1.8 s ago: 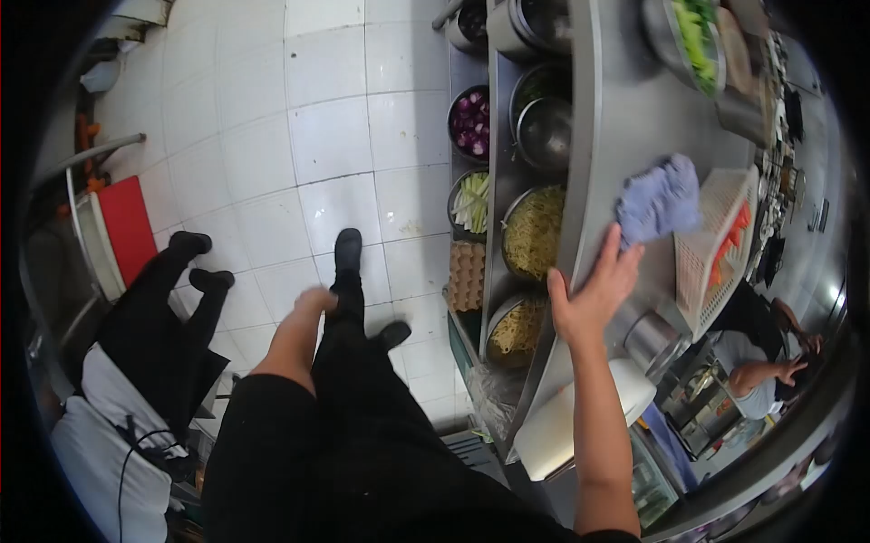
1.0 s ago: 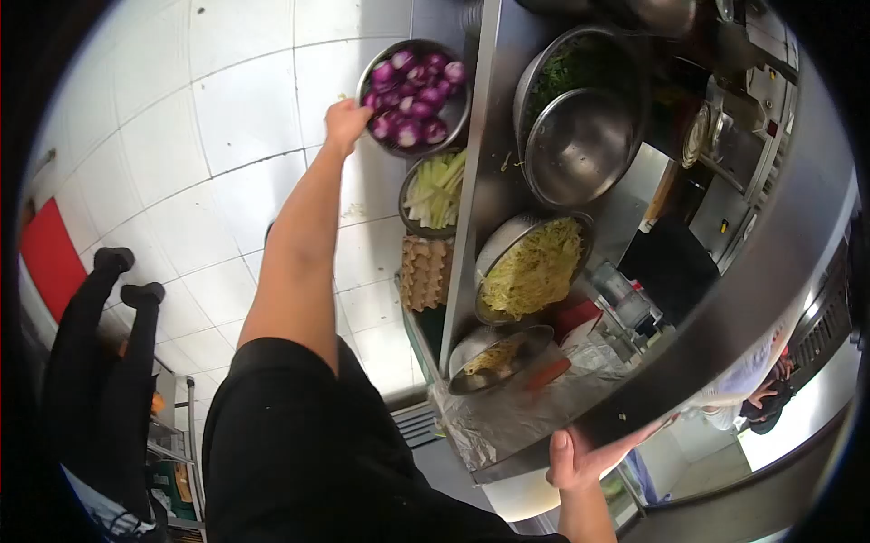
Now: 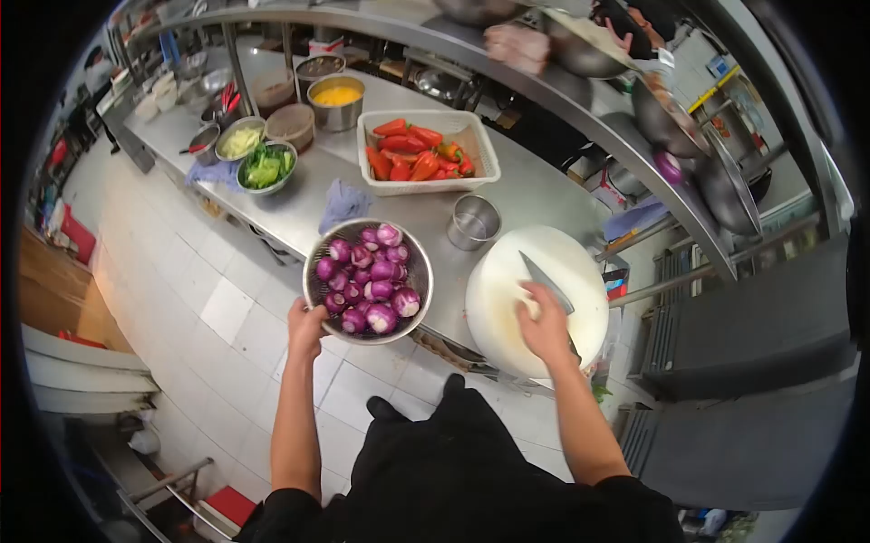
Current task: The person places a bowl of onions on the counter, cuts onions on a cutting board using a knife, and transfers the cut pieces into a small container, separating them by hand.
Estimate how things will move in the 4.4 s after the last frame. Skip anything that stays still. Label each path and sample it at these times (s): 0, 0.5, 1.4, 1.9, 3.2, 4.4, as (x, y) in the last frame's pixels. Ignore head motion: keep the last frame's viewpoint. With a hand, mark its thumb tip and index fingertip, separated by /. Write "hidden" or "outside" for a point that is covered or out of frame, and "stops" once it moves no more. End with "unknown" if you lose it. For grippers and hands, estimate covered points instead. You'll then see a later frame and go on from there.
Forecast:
metal colander of red onions: (367, 281) (380, 264) stops
kitchen knife with black handle: (549, 286) (545, 307) (575, 339) (564, 320) (564, 311) (570, 337)
small peeled red onion: hidden (397, 261) (549, 312) (545, 306) (551, 308) (544, 316)
left hand: (323, 313)/(321, 299) (416, 270)/(391, 246) (525, 326)/(532, 309) (522, 322)/(527, 304) (526, 314)/(534, 301) (528, 332)/(528, 310)
right hand: (519, 305)/(525, 285) (554, 352)/(562, 327) (596, 376)/(592, 343) (589, 348)/(579, 322) (577, 350)/(577, 324) (583, 371)/(578, 339)

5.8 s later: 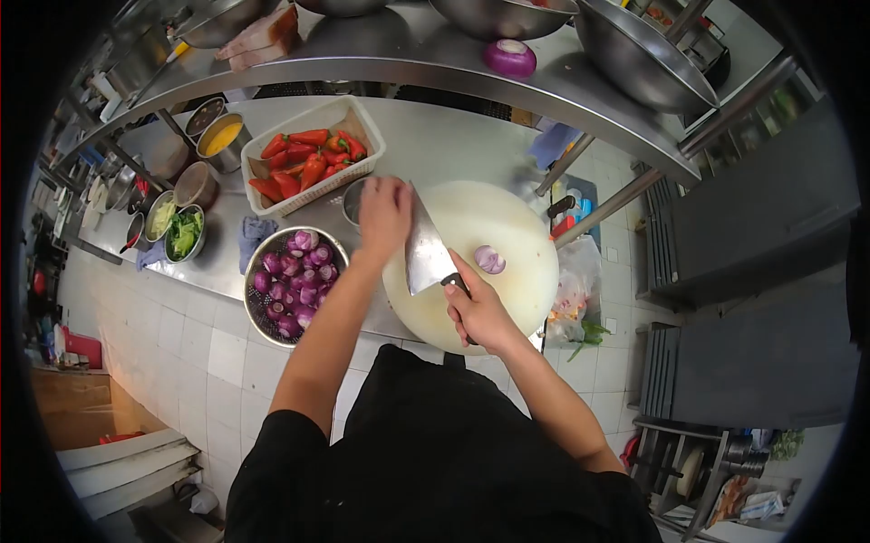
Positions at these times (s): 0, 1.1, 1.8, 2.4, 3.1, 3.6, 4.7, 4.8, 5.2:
kitchen knife with black handle: (430, 258) (490, 315) (469, 308) (507, 307) (482, 313) (478, 319) (425, 242) (442, 251) (485, 281)
small peeled red onion: (489, 259) (454, 294) (451, 292) (456, 294) (456, 296) (456, 296) (369, 202) stops
left hand: (407, 189)/(402, 187) (457, 311)/(447, 290) (443, 306)/(444, 290) (457, 310)/(458, 285) (454, 307)/(456, 288) (449, 308)/(447, 296) (387, 176)/(379, 174) (377, 182)/(360, 163) (291, 250)/(274, 240)
right hand: (447, 290)/(449, 255) (522, 358)/(513, 321) (509, 366)/(488, 318) (532, 351)/(529, 311) (517, 351)/(502, 309) (521, 378)/(498, 329) (440, 281)/(446, 244) (459, 290)/(466, 253) (500, 320)/(505, 290)

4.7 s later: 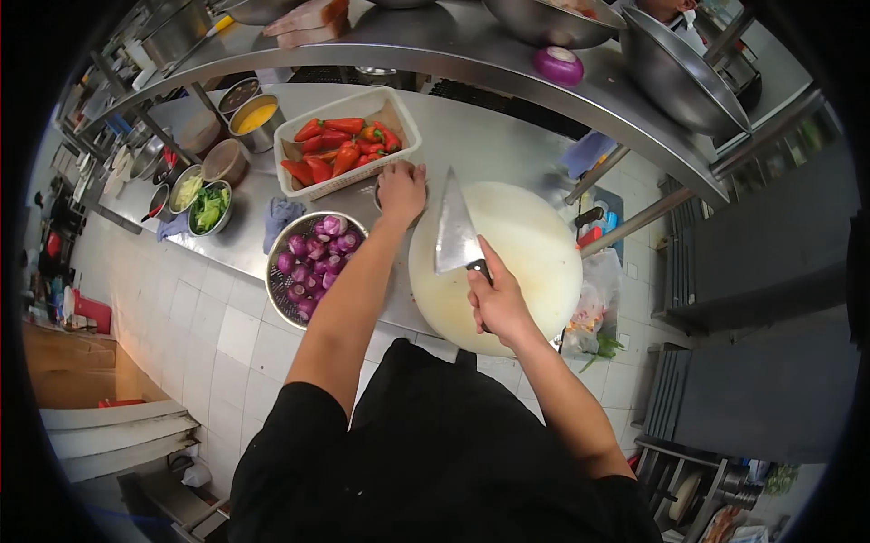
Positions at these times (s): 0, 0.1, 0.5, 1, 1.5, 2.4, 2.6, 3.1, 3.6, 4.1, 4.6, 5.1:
kitchen knife with black handle: (457, 238) (472, 248) (510, 283) (507, 285) (515, 301) (514, 311) (510, 305) (517, 288) (519, 308) (540, 282) (528, 320) (511, 315)
small peeled red onion: hidden hidden hidden (368, 270) (486, 285) (487, 280) (486, 279) (494, 285) stops
left hand: (422, 170)/(414, 167) (411, 175)/(396, 155) (319, 234)/(303, 223) (373, 285)/(367, 262) (478, 292)/(470, 266) (476, 301)/(480, 279) (477, 299)/(479, 279) (490, 293)/(492, 275) (481, 294)/(482, 278) (474, 291)/(496, 276) (487, 310)/(486, 283) (481, 305)/(483, 286)
right hand: (468, 277)/(477, 242) (485, 288)/(495, 253) (521, 322)/(529, 293) (519, 325)/(526, 295) (541, 351)/(538, 310) (546, 359)/(539, 313) (548, 351)/(534, 303) (541, 324)/(533, 288) (562, 367)/(539, 314) (564, 328)/(566, 284) (556, 364)/(548, 324) (544, 354)/(530, 309)

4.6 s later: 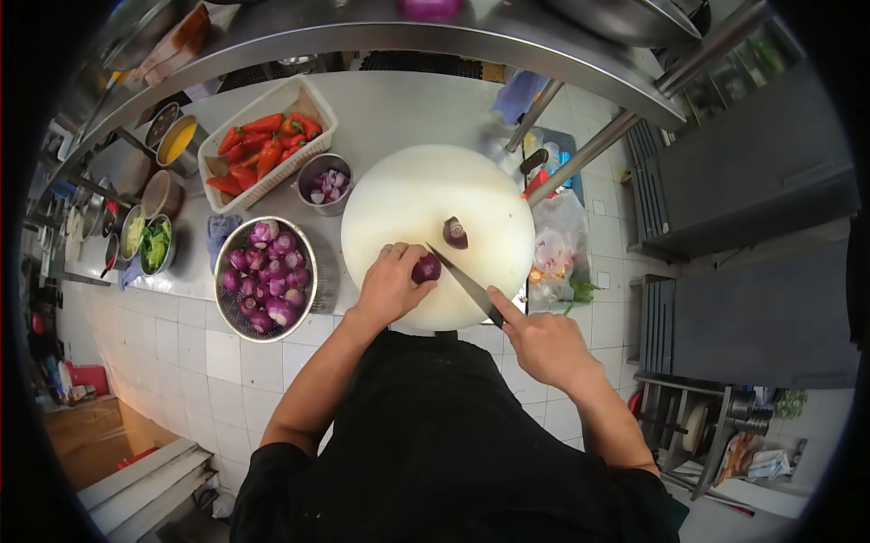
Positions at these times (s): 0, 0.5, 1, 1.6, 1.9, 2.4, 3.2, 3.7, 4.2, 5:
kitchen knife with black handle: (472, 289) (454, 286) (439, 288) (461, 313) (400, 272) (422, 306) (473, 274) (459, 287) (430, 266) (481, 275)
small peeled red onion: (426, 267) (424, 264) (421, 264) (417, 248) (450, 235) (454, 234) (421, 260) (419, 264) (404, 253) (421, 268)
left hand: (431, 284)/(423, 256) (422, 281)/(420, 260) (416, 283)/(412, 269) (451, 260)/(437, 246) (385, 202)/(379, 201) (463, 244)/(474, 225) (427, 272)/(419, 241) (415, 275)/(413, 259) (400, 264)/(396, 248) (420, 286)/(431, 257)
right hand: (513, 332)/(495, 289) (498, 323)/(474, 277) (486, 338)/(457, 290) (488, 340)/(482, 307) (420, 296)/(415, 256) (452, 330)/(444, 293) (510, 314)/(500, 271) (509, 324)/(484, 282) (483, 301)/(450, 257) (513, 309)/(502, 265)

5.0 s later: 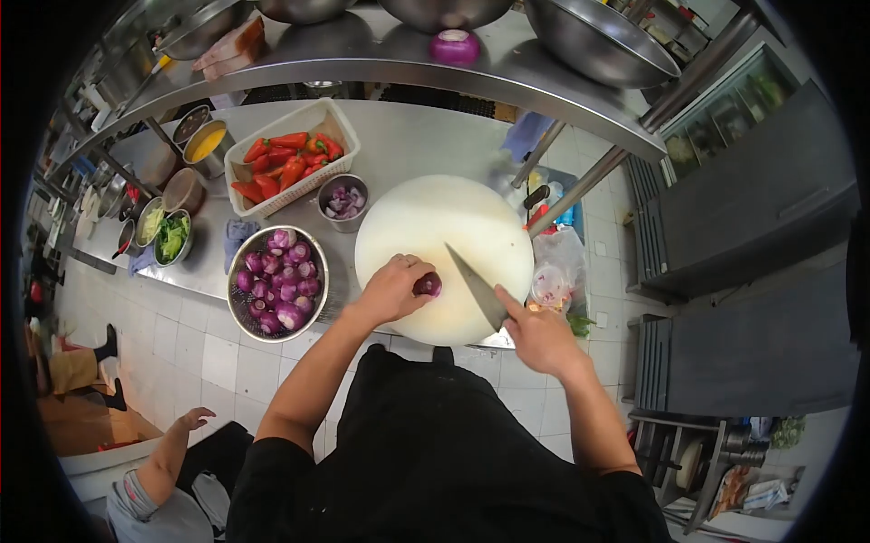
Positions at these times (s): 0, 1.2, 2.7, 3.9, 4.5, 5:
kitchen knife with black handle: (481, 292) (448, 305) (459, 263) (496, 253) (467, 300) (463, 302)
small peeled red onion: (427, 284) (429, 285) (344, 201) stops
small peeled red onion: hidden hidden hidden (249, 300) (427, 281) (427, 279)
left hand: (424, 301)/(437, 275) (422, 303)/(418, 284) (278, 189)/(270, 182) (268, 311)/(256, 298) (426, 298)/(423, 279) (424, 298)/(425, 279)
right hand: (509, 325)/(501, 284) (502, 361)/(472, 311) (477, 296)/(483, 267) (512, 288)/(511, 257) (502, 329)/(504, 305) (499, 337)/(504, 321)

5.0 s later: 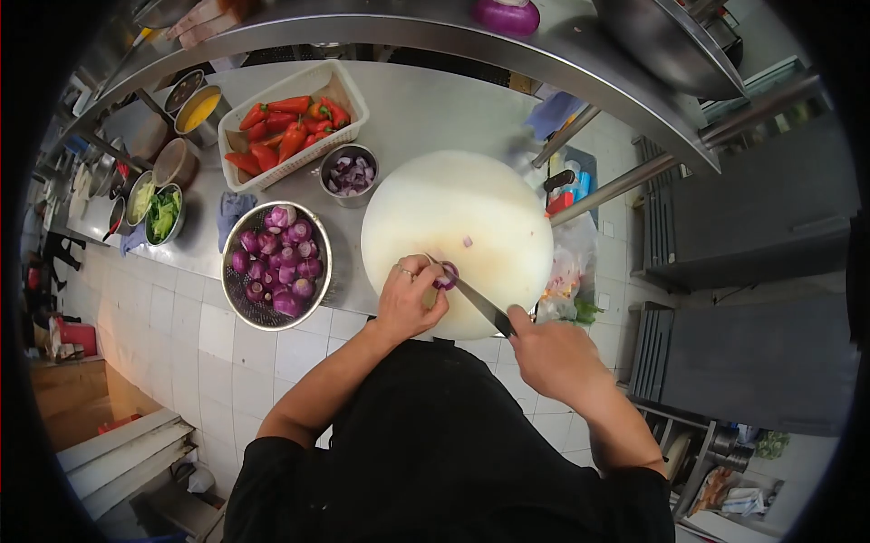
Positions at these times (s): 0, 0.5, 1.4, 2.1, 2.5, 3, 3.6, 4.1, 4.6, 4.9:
kitchen knife with black handle: (483, 304) (483, 281) (497, 311) (492, 307) (503, 328) (422, 247) (551, 283) (499, 294) (475, 286) (519, 279)
small peeled red onion: (444, 276) (451, 276) (454, 281) (454, 284) (459, 281) (502, 236) (469, 211) (462, 270) stops
left hand: (438, 291)/(441, 272) (449, 279)/(448, 265) (451, 292)/(453, 270) (449, 291)/(449, 273) (463, 290)/(465, 262) (376, 173)/(363, 154) (473, 215)/(471, 197) (454, 279)/(453, 260) (451, 276)/(452, 261) (452, 271)/(469, 254)
right hand: (519, 346)/(525, 327) (513, 318)/(522, 305) (523, 346)/(533, 335) (523, 338)/(534, 328) (524, 359)/(519, 359) (435, 280)/(437, 274) (557, 316)/(556, 314) (524, 336)/(536, 325) (501, 326)/(506, 315) (538, 322)/(548, 314)

